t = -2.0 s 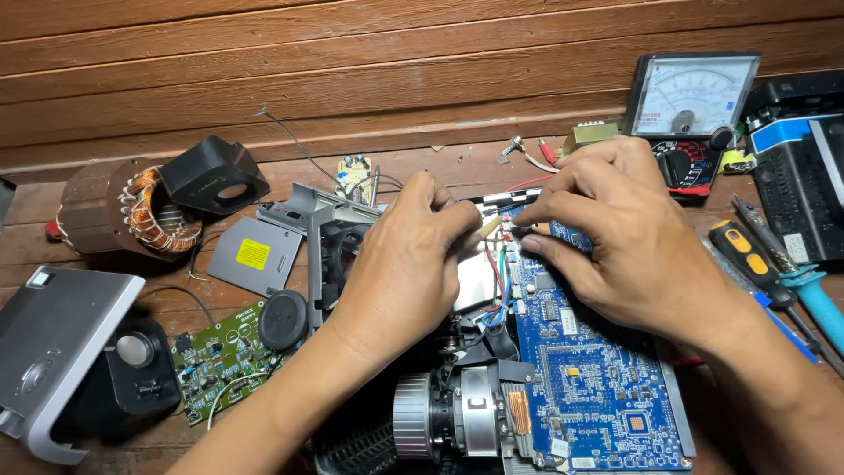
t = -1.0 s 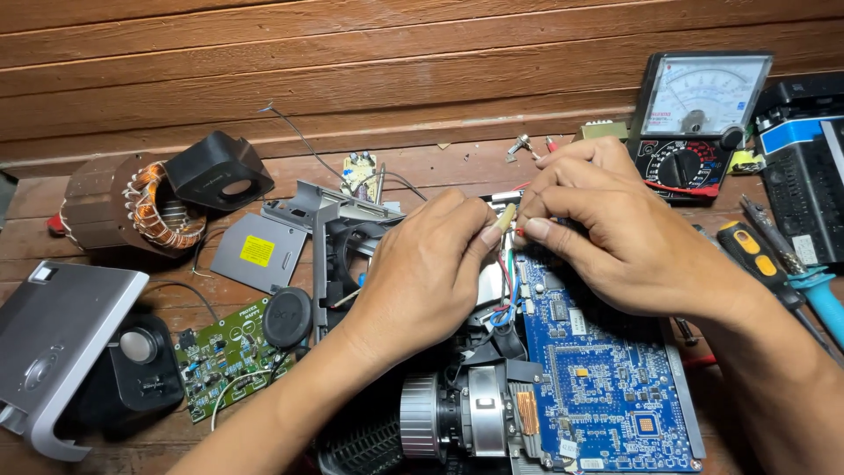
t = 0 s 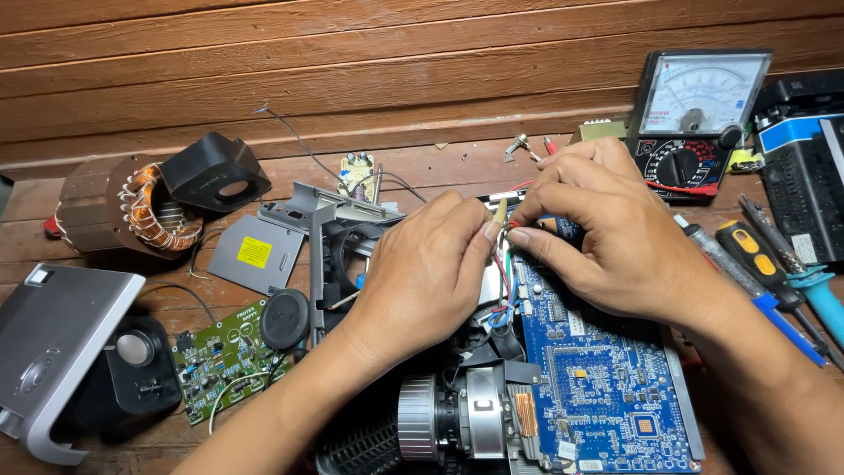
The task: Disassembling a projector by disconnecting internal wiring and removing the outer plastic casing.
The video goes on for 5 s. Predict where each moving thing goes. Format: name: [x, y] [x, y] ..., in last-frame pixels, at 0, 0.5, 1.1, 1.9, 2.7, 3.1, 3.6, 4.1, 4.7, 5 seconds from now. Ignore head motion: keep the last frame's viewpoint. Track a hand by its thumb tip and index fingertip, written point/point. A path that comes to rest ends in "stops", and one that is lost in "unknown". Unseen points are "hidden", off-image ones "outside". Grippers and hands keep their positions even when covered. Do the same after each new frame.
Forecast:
left hand: [495, 227]/[474, 244] [492, 233]/[475, 240] [489, 234]/[472, 243] [476, 254]/[485, 243] [476, 241]/[465, 253] [468, 238]/[462, 246] [483, 227]/[468, 236] [482, 224]/[469, 234] [460, 229]/[466, 237] [457, 229]/[469, 234]
right hand: [511, 239]/[519, 226] [518, 237]/[527, 235] [503, 245]/[518, 237] [513, 234]/[532, 239] [541, 196]/[536, 193] [540, 200]/[533, 195] [537, 204]/[532, 200] [533, 207]/[534, 204] stops

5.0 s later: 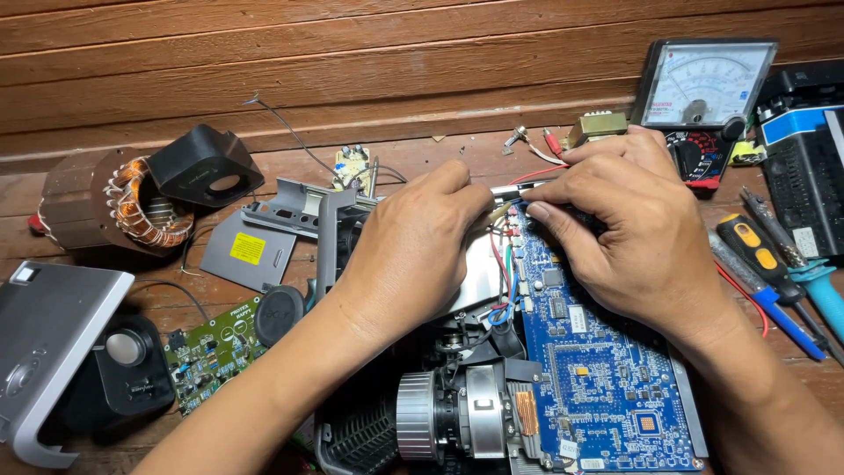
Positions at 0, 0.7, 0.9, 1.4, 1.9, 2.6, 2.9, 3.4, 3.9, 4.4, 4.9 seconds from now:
left hand: [456, 224]/[468, 229] [457, 225]/[466, 228] [455, 228]/[466, 230] [446, 232]/[463, 230] [459, 230]/[466, 228] [488, 218]/[469, 224] [488, 217]/[469, 227] [476, 213]/[470, 217] [487, 208]/[474, 213] stops
right hand: [533, 204]/[536, 202] [530, 241]/[539, 181] [519, 235]/[521, 187] [516, 234]/[540, 197] [504, 239]/[539, 193] [533, 233]/[520, 187] [533, 228]/[529, 187] [533, 219]/[529, 182] [532, 217]/[531, 195] [526, 218]/[526, 210] [526, 213]/[525, 205]

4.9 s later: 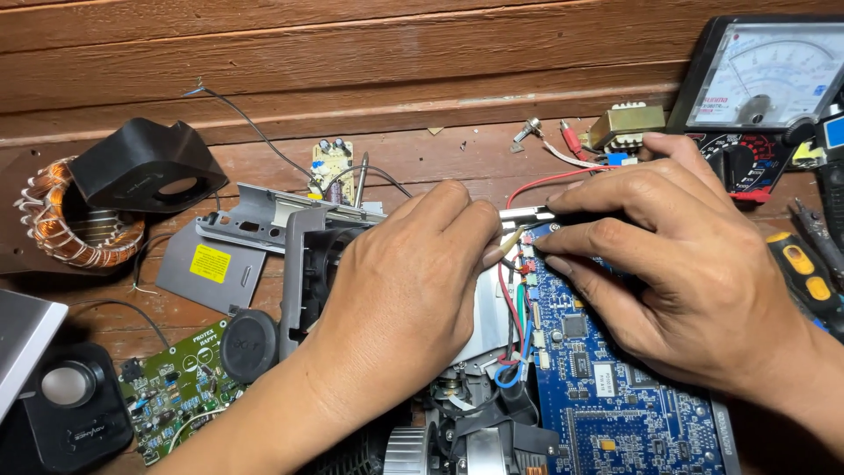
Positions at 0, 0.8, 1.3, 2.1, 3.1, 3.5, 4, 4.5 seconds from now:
left hand: [497, 244]/[476, 253] [485, 254]/[473, 265] [482, 250]/[461, 270] [475, 262]/[462, 276] [506, 275]/[481, 298] [506, 279]/[478, 298] [506, 285]/[488, 298] [512, 283]/[491, 300]

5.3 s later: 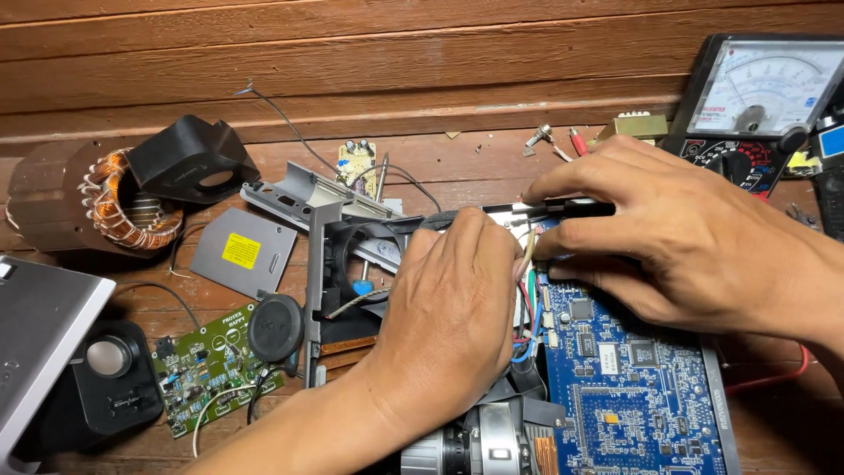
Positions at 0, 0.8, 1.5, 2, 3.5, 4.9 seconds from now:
silver precision screwdriver: hidden hidden hidden hidden outside [610, 231]
left hand: [511, 261]/[500, 272] [489, 281]/[494, 273] [498, 271]/[502, 281] [510, 257]/[505, 267] [526, 319]/[515, 247] [550, 310]/[512, 209]
right hand: [562, 263]/[539, 257] [572, 258]/[538, 258] [697, 269]/[686, 238] [728, 332]/[742, 278] outside [570, 241]/[586, 223]

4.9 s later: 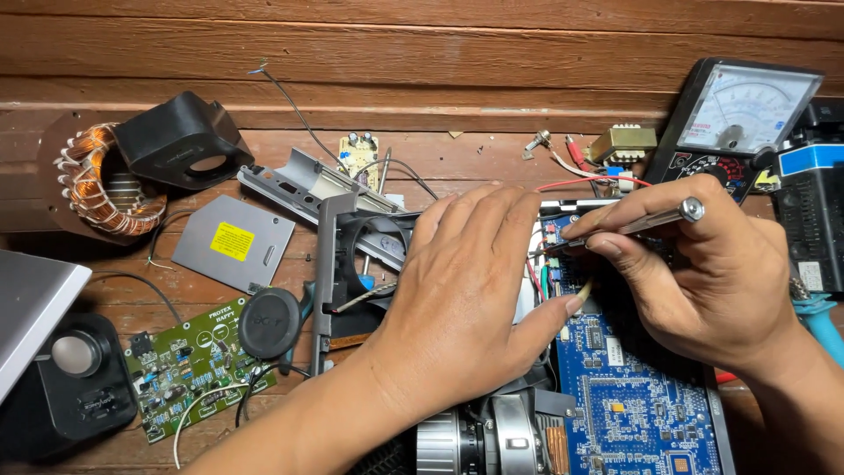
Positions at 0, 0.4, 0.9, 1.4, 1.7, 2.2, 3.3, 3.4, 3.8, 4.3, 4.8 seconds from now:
open projector body with blue circuit board: [562, 359] [562, 359] [562, 359] [562, 359] [562, 359] [562, 359] [562, 359] [562, 359] [562, 359] [571, 360] [574, 378]
silver projector front casing with vent grille: [323, 327] [323, 327] [323, 327] [323, 327] [323, 327] [323, 327] [323, 327] [323, 327] [325, 340] [336, 314] [345, 322]
silver precision screwdriver: [633, 227] [589, 257] [601, 247] [646, 229] [656, 224] [655, 224] [729, 302] [698, 296] [696, 304] [730, 360] [730, 360]
left hand: [577, 300]/[542, 202] [566, 303]/[536, 200] [557, 305]/[535, 206] [582, 304]/[548, 200] [584, 299]/[539, 199] [587, 298]/[552, 197] [287, 298]/[255, 245] [290, 322]/[276, 270] [300, 391]/[271, 332] [316, 442]/[340, 371] [349, 446]/[342, 347]
right hand: [593, 236]/[610, 219] [571, 260]/[555, 238] [566, 253]/[577, 227] [600, 233]/[611, 224] [611, 225]/[622, 211] [607, 229]/[630, 212] [721, 311]/[737, 296] [704, 313]/[721, 307] [689, 311]/[716, 302] [770, 470]/[678, 363] [656, 425]/[632, 313]

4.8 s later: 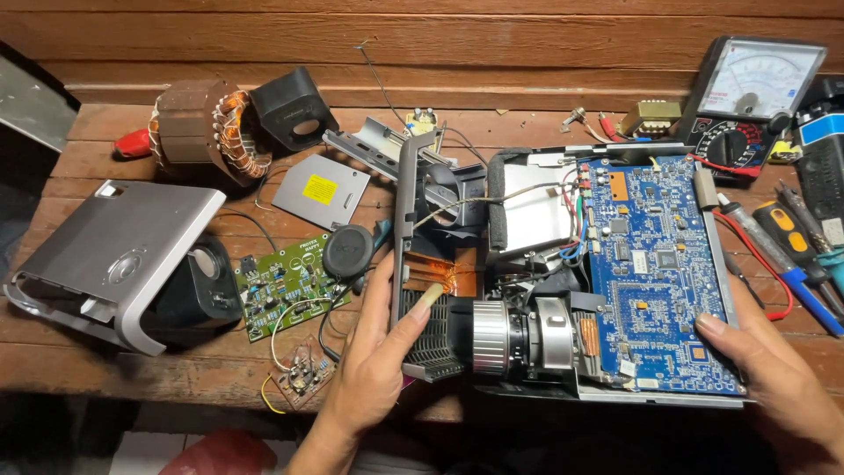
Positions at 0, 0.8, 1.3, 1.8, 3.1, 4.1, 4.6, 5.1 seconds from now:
open projector body with blue circuit board: [601, 277] [634, 279] hidden hidden [625, 278] hidden hidden [617, 278]
silver projector front casing with vent grille: [405, 257] [450, 250] [460, 248] [461, 254] [437, 256] [458, 263] [456, 261] [470, 264]
left hand: [423, 302]/[416, 242] [478, 308]/[440, 226] [475, 293]/[442, 230] [461, 288]/[445, 237] [439, 295]/[444, 243] [478, 311]/[445, 253] [477, 302]/[450, 248] [492, 293]/[466, 244]
right hand: [670, 301]/[652, 228] [746, 322]/[727, 319] unknown

